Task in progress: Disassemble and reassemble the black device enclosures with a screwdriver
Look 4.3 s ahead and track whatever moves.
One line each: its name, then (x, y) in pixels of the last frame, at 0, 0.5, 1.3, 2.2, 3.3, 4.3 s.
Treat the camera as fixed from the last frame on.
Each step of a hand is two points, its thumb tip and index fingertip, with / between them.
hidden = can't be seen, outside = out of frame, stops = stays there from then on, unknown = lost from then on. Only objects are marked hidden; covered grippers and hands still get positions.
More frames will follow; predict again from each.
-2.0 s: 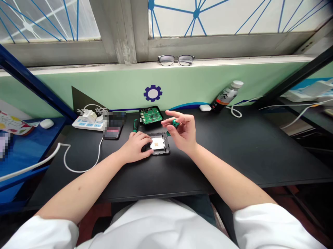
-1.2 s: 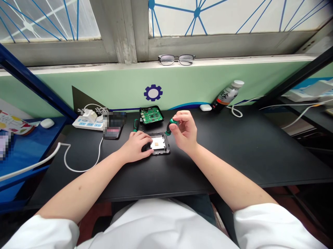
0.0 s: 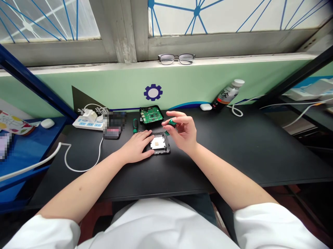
green and black screwdriver: (169, 130) (169, 130) (185, 126) (186, 123) stops
black enclosure cover with label: (159, 143) (159, 143) (158, 148) (135, 119) (127, 122) (152, 136)
black enclosure base with green circuit board: (151, 116) (151, 116) (151, 116) (154, 115) (155, 138) (157, 147)
left hand: (153, 151)/(155, 138) (153, 151)/(155, 138) (153, 157)/(154, 147) (126, 121)/(142, 119) (129, 124)/(122, 112) unknown
right hand: (167, 129)/(172, 124) (168, 129)/(166, 122) (181, 114)/(178, 112) (158, 122)/(158, 122) (163, 147)/(165, 148) (157, 154)/(150, 129)

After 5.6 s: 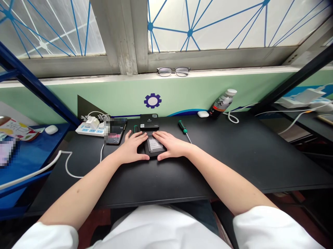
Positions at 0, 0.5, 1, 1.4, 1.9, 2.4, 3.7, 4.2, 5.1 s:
green and black screwdriver: (184, 130) (184, 130) (184, 130) (184, 130) (184, 130) (183, 127) (161, 128) stops
left hand: (149, 159)/(151, 138) (149, 157)/(151, 138) (149, 154)/(150, 138) (145, 144)/(144, 130) (147, 149)/(146, 139) (146, 147)/(145, 137) (139, 140)/(142, 138) (142, 143)/(146, 139) (142, 143)/(146, 139)

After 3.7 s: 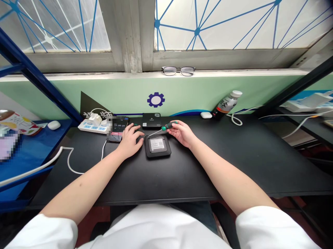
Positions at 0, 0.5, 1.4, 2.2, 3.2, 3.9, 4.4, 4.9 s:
green and black screwdriver: (164, 128) (164, 128) (164, 129) (160, 129) (164, 133) (164, 135) (163, 136) (162, 127)
left hand: (141, 139)/(144, 137) (144, 141)/(148, 138) (144, 142)/(148, 138) (136, 136)/(139, 131) (140, 137)/(142, 134) (144, 141)/(147, 138) (147, 146)/(150, 139) (141, 137)/(142, 130)
right hand: (170, 124)/(172, 123) (171, 124)/(172, 123) (171, 125)/(172, 123) (167, 128)/(168, 124) (170, 129)/(168, 125) (170, 131)/(167, 127) (168, 131)/(166, 128) (168, 125)/(170, 123)

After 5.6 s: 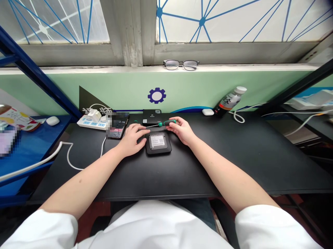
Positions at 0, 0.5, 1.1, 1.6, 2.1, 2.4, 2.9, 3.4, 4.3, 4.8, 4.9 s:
green and black screwdriver: (162, 124) (172, 122) (177, 124) (175, 124) (174, 123) (174, 124) (176, 123) (178, 122) (180, 120) (176, 125) (176, 125)
left hand: (145, 139)/(149, 134) (149, 145)/(151, 137) (149, 155)/(155, 141) (149, 153)/(152, 139) (150, 152)/(155, 136) (150, 152)/(156, 136) (151, 152)/(155, 136) (151, 152)/(153, 133) (151, 162)/(149, 133) stops
right hand: (169, 123)/(171, 120) (179, 119)/(178, 117) (182, 117)/(183, 117) (180, 117)/(181, 117) (180, 117)/(181, 117) (179, 117)/(181, 117) (183, 118)/(184, 116) unknown

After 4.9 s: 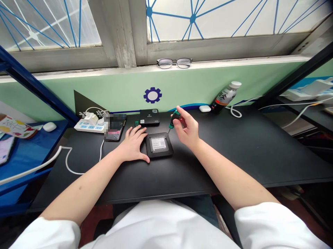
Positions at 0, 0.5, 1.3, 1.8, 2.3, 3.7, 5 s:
right hand: (174, 122)/(174, 108) (170, 127)/(168, 115) (175, 127)/(170, 119) (177, 124)/(173, 119) (173, 126)/(172, 122) (176, 124)/(169, 118) (166, 126)/(166, 117)

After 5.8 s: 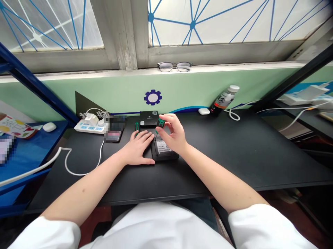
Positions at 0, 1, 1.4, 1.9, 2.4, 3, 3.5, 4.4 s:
left hand: (155, 163)/(155, 136) (153, 162)/(158, 142) stops
right hand: (158, 128)/(158, 118) (160, 126)/(158, 121) (163, 127)/(158, 120) (157, 131)/(161, 124) (160, 129)/(159, 121) (161, 129)/(157, 118) (162, 127)/(157, 119) (158, 131)/(160, 122)

